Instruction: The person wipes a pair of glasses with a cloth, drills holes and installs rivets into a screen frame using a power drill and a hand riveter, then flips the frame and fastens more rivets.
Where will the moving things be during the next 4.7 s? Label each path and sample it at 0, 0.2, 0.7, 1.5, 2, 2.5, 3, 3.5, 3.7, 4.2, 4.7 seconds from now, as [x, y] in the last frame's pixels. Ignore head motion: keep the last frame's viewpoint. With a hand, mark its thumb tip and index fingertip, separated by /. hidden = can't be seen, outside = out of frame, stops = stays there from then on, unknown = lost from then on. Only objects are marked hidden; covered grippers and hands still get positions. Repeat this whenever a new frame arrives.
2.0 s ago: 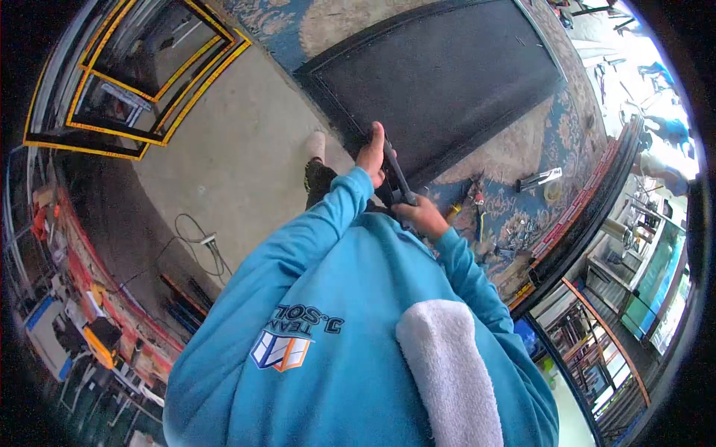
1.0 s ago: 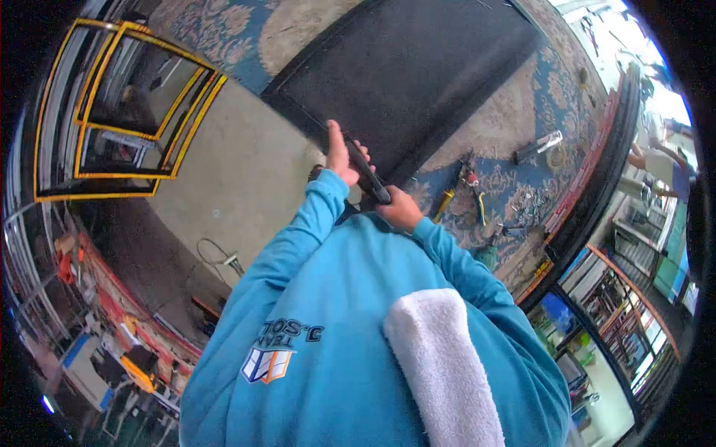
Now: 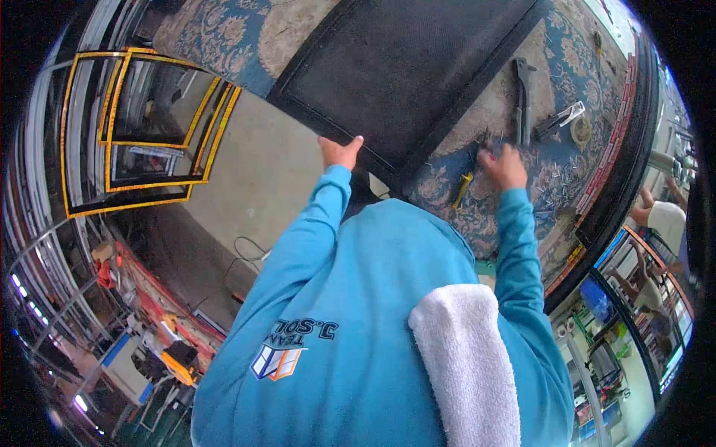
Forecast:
green power drill: [486, 268] [486, 268] [486, 268] [486, 268] [486, 268] [534, 285] [496, 284] [330, 191] [342, 146] [273, 84] [297, 78]
left hand: [360, 137]/[321, 137] [359, 143]/[322, 136] [359, 141]/[318, 139] [349, 150]/[343, 155] [363, 140]/[352, 131] [324, 126]/[318, 129] [328, 146]/[311, 149] unknown
right hand: [481, 157]/[503, 147] [465, 182]/[501, 158] [533, 124]/[549, 131] [551, 242]/[559, 248] [522, 253]/[527, 257] [512, 250]/[533, 270] [515, 265]/[507, 252] [537, 261]/[527, 236] [457, 211]/[467, 186] [389, 170]/[411, 157] [366, 153]/[395, 143]

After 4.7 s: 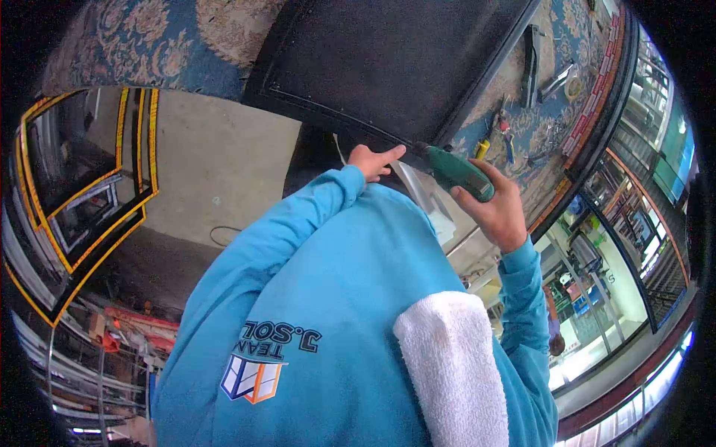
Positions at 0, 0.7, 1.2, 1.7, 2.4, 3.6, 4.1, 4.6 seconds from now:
green power drill: [456, 172] [446, 168] [437, 159] [430, 163] [423, 158] [416, 158] [445, 195] [562, 231]
left hand: [404, 148]/[372, 158] [404, 145]/[387, 161] [385, 125]/[373, 145] [386, 126]/[378, 146] [387, 127]/[379, 149] [388, 127]/[381, 154] [387, 127]/[373, 146] [379, 137]/[366, 158]
right hand: [459, 194]/[470, 166] [449, 187]/[461, 161] [441, 176]/[452, 148] [436, 181]/[450, 154] [436, 176]/[450, 146] [438, 175]/[448, 145] [448, 186]/[458, 158] [551, 216]/[556, 196]

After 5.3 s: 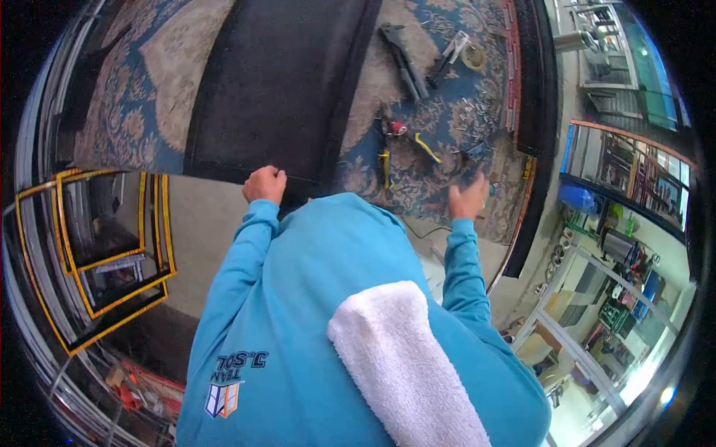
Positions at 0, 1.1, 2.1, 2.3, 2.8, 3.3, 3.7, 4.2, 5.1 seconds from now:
black hand riveter: [404, 61] [404, 61] [399, 54] [397, 51] [446, 79] [388, 125] [353, 146] [350, 151] [332, 162]
small metal rivet: hidden [314, 175] [265, 191] [253, 205] [257, 197] [282, 113] [272, 120] [278, 132] [271, 151]
left hand: [282, 172]/[275, 171] [306, 176]/[312, 175] [253, 194]/[259, 190] [246, 209]/[252, 204] [250, 200]/[256, 197] [274, 109]/[288, 114] [255, 116]/[270, 118] [261, 138]/[275, 135] [258, 127]/[284, 129]
right hand: [455, 186]/[484, 174] [326, 180]/[317, 174] [388, 77]/[409, 60] [387, 67]/[410, 58] [448, 94]/[465, 94] [411, 164]/[397, 148] [371, 185]/[351, 166] [369, 187]/[350, 172] [363, 192]/[347, 177]

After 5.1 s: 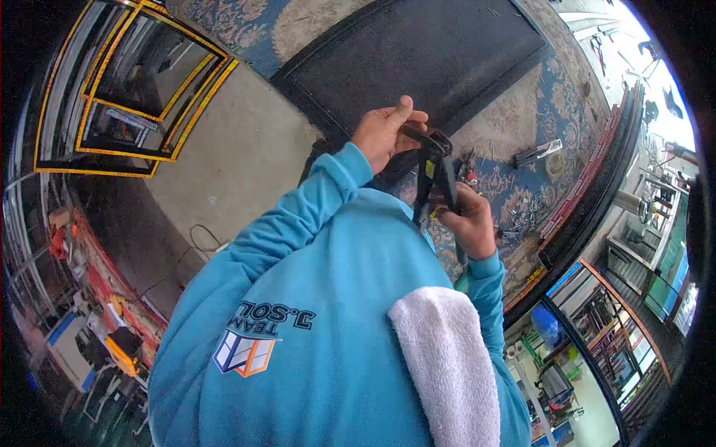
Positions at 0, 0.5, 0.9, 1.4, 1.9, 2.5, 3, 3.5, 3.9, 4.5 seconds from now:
black hand riveter: [434, 173] [400, 147] [366, 119] [352, 146] [347, 148] [337, 136] [338, 126] [338, 125] [335, 130] [333, 135]
small metal rivet: [399, 127] [380, 115] [369, 112] [359, 144] [356, 144] hidden hidden hidden hidden hidden
left hand: [409, 102]/[422, 119] [355, 76]/[412, 104] [346, 75]/[362, 85] [344, 146]/[332, 146] [344, 148]/[334, 149] [347, 135]/[336, 151] [349, 140]/[337, 159] [349, 140]/[337, 158] [347, 140]/[335, 158] [374, 154]/[366, 181]
right hand: [445, 214]/[440, 194] [422, 212]/[414, 170] [393, 162]/[396, 149] [382, 162]/[395, 161] [378, 164]/[391, 160] [372, 159]/[387, 150] [377, 165]/[390, 154] [379, 163]/[390, 152] [375, 165]/[388, 153] [374, 159]/[387, 148]

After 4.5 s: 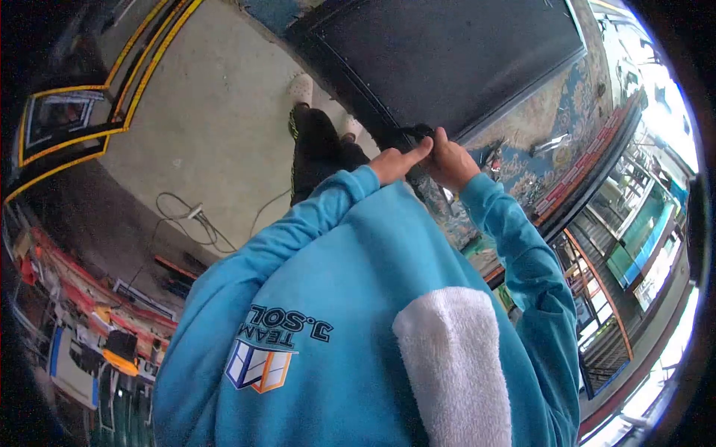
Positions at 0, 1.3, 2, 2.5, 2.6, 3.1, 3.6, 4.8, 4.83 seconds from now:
black hand riveter: [422, 154] [438, 182] [427, 174] [432, 176] [430, 176] [440, 183] [424, 175] [532, 147] [534, 145]
left hand: [428, 151]/[402, 167] [431, 144]/[425, 143] [421, 132]/[430, 148] [411, 125]/[419, 141] [414, 127]/[425, 141] [409, 124]/[425, 140] [411, 130]/[424, 146] [386, 137]/[368, 137] [390, 136]/[368, 135]
right hand: [425, 154]/[439, 141] [451, 229]/[456, 221] [420, 205]/[427, 198] [431, 218]/[426, 208] [424, 210]/[426, 198] [448, 225]/[449, 213] [413, 205]/[419, 198] [514, 164]/[521, 165] [514, 162]/[523, 163]

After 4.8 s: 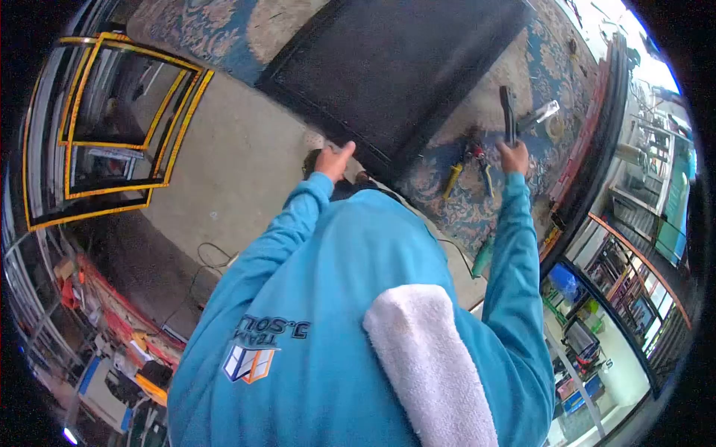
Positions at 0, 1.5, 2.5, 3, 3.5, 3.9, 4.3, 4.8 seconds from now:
green power drill: [482, 257] [513, 242] [425, 155] [412, 150] [407, 148] [406, 152] [404, 142] [400, 142]
left hand: [354, 146]/[342, 153] [369, 141]/[341, 156] [383, 150]/[357, 157] [367, 139]/[361, 160] [361, 138]/[359, 159] [374, 142]/[357, 158] [381, 151]/[358, 158] [381, 150]/[358, 157]
right hand: [495, 142]/[509, 143] [493, 242]/[518, 248] [432, 175]/[444, 158] [424, 170]/[434, 153] [418, 168]/[428, 150] [411, 170]/[425, 153] [409, 157]/[420, 145] [407, 162]/[419, 145]

